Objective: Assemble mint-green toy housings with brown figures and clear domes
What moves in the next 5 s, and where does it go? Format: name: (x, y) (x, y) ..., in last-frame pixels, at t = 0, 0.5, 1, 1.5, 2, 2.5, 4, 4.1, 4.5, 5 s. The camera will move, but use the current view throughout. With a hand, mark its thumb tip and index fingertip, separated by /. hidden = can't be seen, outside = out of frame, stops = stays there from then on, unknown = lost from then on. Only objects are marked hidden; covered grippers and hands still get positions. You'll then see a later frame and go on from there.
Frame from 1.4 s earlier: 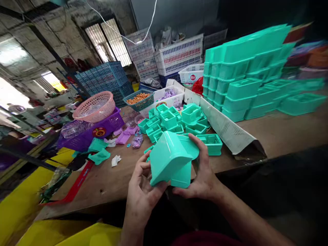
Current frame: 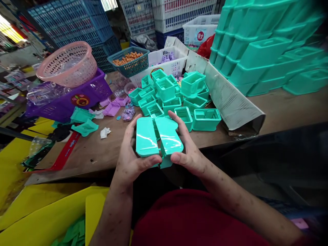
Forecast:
mint-green housing half with straight rim: (147, 137) (149, 139) (151, 139) (148, 140) (147, 144) (155, 154) (153, 172) (155, 172) (156, 171) (162, 170)
mint-green housing half with curved rim: (169, 136) (169, 135) (168, 135) (167, 136) (167, 140) (174, 145) (149, 147) (152, 148) (156, 149) (158, 151)
left hand: (162, 159)/(142, 116) (167, 165)/(143, 116) (168, 165)/(143, 116) (166, 165)/(143, 117) (170, 175)/(142, 118) (144, 158)/(138, 121) (163, 203)/(139, 127) (166, 204)/(146, 132) (169, 180)/(153, 140) (158, 173)/(156, 142)
right hand: (171, 156)/(170, 112) (170, 157)/(171, 110) (171, 158)/(170, 111) (168, 159)/(169, 110) (168, 170)/(172, 110) (179, 157)/(171, 115) (166, 196)/(151, 133) (166, 198)/(152, 131) (164, 163)/(158, 130) (180, 140)/(161, 139)

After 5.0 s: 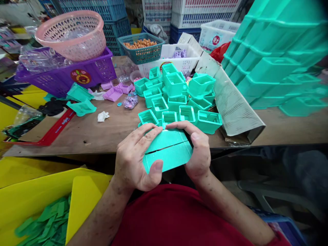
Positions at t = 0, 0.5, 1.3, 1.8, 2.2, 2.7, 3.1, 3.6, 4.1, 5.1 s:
mint-green housing half with straight rim: (168, 158) (166, 154) (180, 151) (183, 158) (179, 154) (172, 157) (172, 155) (174, 158) (170, 159) (180, 162)
mint-green housing half with curved rim: (167, 139) (160, 133) (173, 133) (181, 140) (176, 137) (172, 139) (171, 139) (175, 141) (167, 144) (174, 142)
left hand: (165, 160)/(165, 130) (173, 169)/(154, 128) (178, 171)/(171, 129) (172, 165)/(177, 137) (188, 178)/(168, 124) (183, 163)/(168, 132) (171, 155)/(167, 129) (192, 168)/(175, 132) (193, 170)/(168, 128) (191, 176)/(171, 136)
right hand: (191, 132)/(170, 129) (168, 176)/(163, 124) unknown

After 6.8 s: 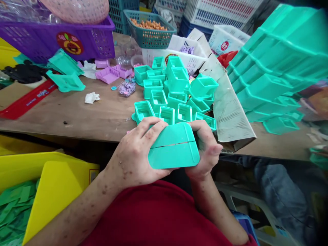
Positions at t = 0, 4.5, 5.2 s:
mint-green housing half with straight rim: (173, 156) (141, 100) (141, 100)
mint-green housing half with curved rim: (173, 134) (139, 94) (139, 94)
second mint-green housing half with straight rim: (65, 63) (152, 126) (159, 135)
second mint-green housing half with curved rim: (67, 82) (178, 135) (181, 140)
right hand: (218, 144)/(181, 131) (196, 132)/(182, 121) (205, 134)/(194, 131)

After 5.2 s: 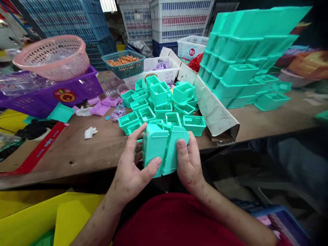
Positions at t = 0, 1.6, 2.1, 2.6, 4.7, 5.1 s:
second mint-green housing half with straight rim: (155, 148) (159, 148) (160, 151) (159, 147) (165, 155) (164, 154)
second mint-green housing half with curved rim: (175, 147) (178, 148) (177, 150) (175, 146) (156, 136) (157, 134)
left hand: (160, 158)/(145, 125) (155, 151)/(149, 126) (163, 156)/(155, 128) (156, 144)/(156, 129) (174, 171)/(142, 142) (175, 169)/(141, 144)
right hand: (182, 139)/(175, 138) (186, 139)/(177, 142) (184, 140)/(175, 142) (182, 136)/(174, 136) (197, 135)/(167, 131) (195, 129)/(167, 131)

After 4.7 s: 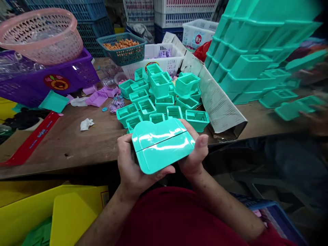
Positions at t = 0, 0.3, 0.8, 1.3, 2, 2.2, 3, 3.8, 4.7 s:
second mint-green housing half with straight rim: (167, 154) (166, 152) (171, 147) (172, 134) (175, 161) (174, 161) (181, 174) outside (179, 175)
second mint-green housing half with curved rim: (158, 132) (159, 129) (177, 127) (161, 117) (167, 138) (167, 138) (172, 151) (177, 212) (174, 154)
left hand: (177, 172)/(141, 138) (177, 170)/(140, 140) (185, 164)/(155, 129) (165, 149)/(150, 112) (178, 177)/(146, 135) (181, 178)/(154, 136) (194, 192)/(168, 142) (156, 205)/(183, 156) (184, 205)/(166, 149)
right hand: (205, 133)/(169, 127) (204, 126)/(170, 127) (209, 110)/(184, 115) (197, 113)/(178, 110) (231, 125)/(175, 121) (235, 127)/(178, 125) (209, 131)/(181, 132) (182, 185)/(163, 186) (205, 146)/(183, 143)

